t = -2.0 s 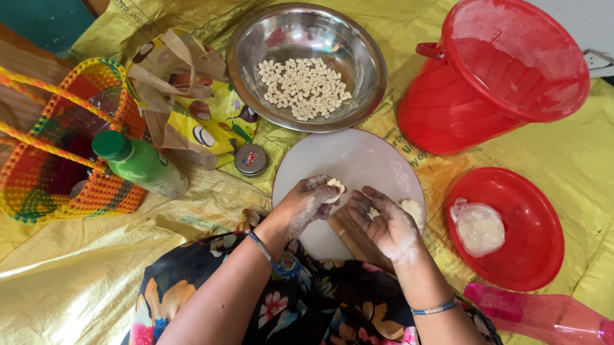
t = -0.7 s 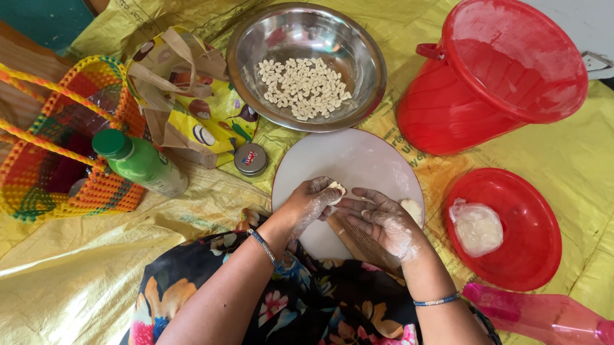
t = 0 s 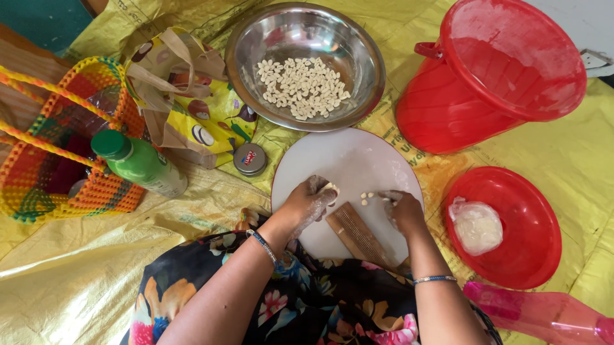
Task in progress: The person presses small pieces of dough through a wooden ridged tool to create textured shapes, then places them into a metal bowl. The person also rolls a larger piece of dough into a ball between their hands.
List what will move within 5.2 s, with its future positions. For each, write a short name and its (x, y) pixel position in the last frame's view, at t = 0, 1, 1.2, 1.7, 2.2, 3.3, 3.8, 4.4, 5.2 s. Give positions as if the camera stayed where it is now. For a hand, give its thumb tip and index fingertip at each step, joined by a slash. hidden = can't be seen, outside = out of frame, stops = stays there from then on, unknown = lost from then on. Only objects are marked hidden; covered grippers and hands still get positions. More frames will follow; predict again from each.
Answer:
piece of white dough: (330, 189) (347, 214) (348, 218) (349, 223) (341, 213) (334, 195) (331, 195) (347, 214) (352, 221)
small dough ball: hidden hidden hidden (370, 197) (382, 201) (371, 203) stops
left hand: (336, 191)/(335, 191) (349, 217)/(351, 222) (351, 221)/(353, 224) (354, 232)/(359, 219) (349, 222)/(350, 211) (343, 202)/(339, 196) (340, 199)/(333, 193) (350, 217)/(346, 218) (352, 217)/(359, 223)
right hand: (385, 203)/(381, 196) (355, 225)/(351, 207) (362, 218)/(361, 212) (382, 200)/(377, 192) (382, 205)/(383, 196) (389, 186)/(385, 185) (384, 200)/(380, 193) (351, 228)/(348, 206) (370, 233)/(364, 216)

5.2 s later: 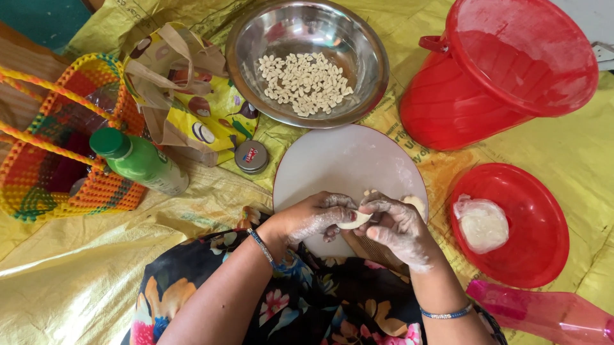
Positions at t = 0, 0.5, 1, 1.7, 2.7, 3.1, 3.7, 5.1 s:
piece of white dough: (354, 219) (352, 214) (348, 212) (343, 212) (335, 202) (334, 202) (335, 199) hidden
left hand: (354, 216)/(361, 222) (357, 225)/(358, 223) (358, 225)/(362, 215) (351, 222)/(354, 209) (354, 208)/(350, 208) (353, 208)/(353, 208) (354, 206)/(353, 207) (340, 180)/(339, 193)
right hand: (373, 232)/(367, 215) (365, 226)/(366, 217) (370, 203)/(361, 201) (378, 190)/(372, 183) (353, 218)/(359, 198) (357, 217)/(362, 207) (365, 204)/(360, 201) (389, 194)/(390, 194)

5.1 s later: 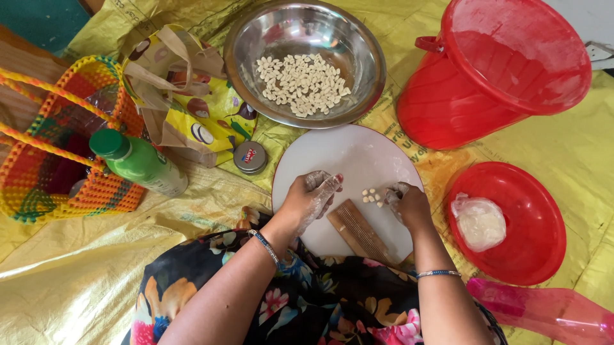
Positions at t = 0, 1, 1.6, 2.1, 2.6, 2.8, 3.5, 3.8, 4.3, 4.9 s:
small dough ball: hidden hidden hidden (368, 206) (360, 199) (362, 198) (356, 195) (360, 200) stops
left hand: (339, 178)/(338, 192) (336, 176)/(349, 192) (364, 209)/(372, 192) (360, 211)/(368, 197) (350, 210)/(359, 195) (350, 210)/(360, 192) (355, 203)/(363, 188) (360, 207)/(368, 200) (353, 203)/(350, 205) (356, 205)/(355, 209)
right hand: (388, 192)/(389, 192) (335, 227)/(338, 204) (366, 211)/(364, 203) (377, 206)/(371, 199) (374, 203)/(367, 198) (369, 202)/(368, 197) (370, 204)/(366, 196) (367, 204)/(371, 198) (360, 209)/(374, 191) (362, 209)/(377, 185)

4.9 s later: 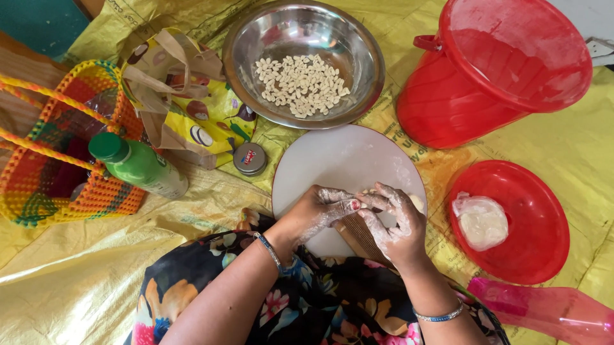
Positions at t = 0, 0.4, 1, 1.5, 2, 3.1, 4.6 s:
small dough ball: (363, 205) (363, 207) (363, 207) (363, 207) (379, 204) hidden hidden
left hand: (356, 206)/(355, 210) (359, 207)/(356, 208) (357, 205)/(354, 207) (353, 208)/(351, 206) (336, 182)/(336, 195) (331, 170)/(340, 188) (362, 205)/(375, 198)
right hand: (362, 209)/(376, 186) (360, 210)/(376, 187) (359, 209)/(379, 183) (363, 210)/(379, 180) (389, 186)/(391, 184) (368, 190)/(365, 182) (366, 225)/(349, 219)

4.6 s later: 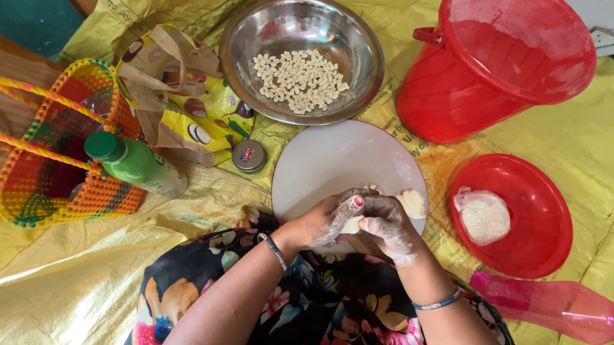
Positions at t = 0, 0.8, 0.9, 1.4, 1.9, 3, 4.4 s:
left hand: (360, 202)/(374, 194) (348, 189)/(362, 191) (357, 203)/(363, 204) (354, 210)/(360, 204) (351, 201)/(348, 194) (339, 181)/(340, 193) (347, 193)/(344, 195)
right hand: (365, 222)/(347, 216) (350, 221)/(349, 210) (350, 217)/(350, 203) (378, 180)/(378, 176) (357, 205)/(359, 191) (381, 182)/(382, 182) (372, 194)/(369, 190)

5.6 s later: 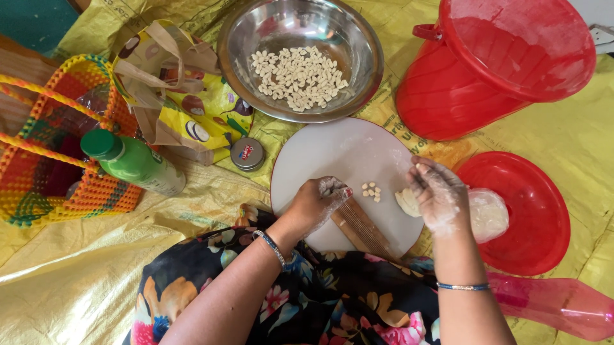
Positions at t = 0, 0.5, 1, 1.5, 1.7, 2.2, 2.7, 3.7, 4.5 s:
left hand: (349, 193)/(346, 193) (341, 195)/(345, 187) (345, 200)/(346, 195) (349, 189)/(344, 201) (350, 195)/(345, 202) (338, 174)/(353, 188) (346, 183)/(356, 194) (344, 201)/(362, 186) (359, 200)/(364, 200)
right hand: (426, 169)/(424, 164) (409, 168)/(410, 160) (376, 217)/(373, 210) (362, 200)/(360, 191) (347, 208)/(348, 199) (348, 211)/(346, 198) (348, 213)/(349, 201) (373, 196)/(369, 186) (364, 208)/(361, 191)

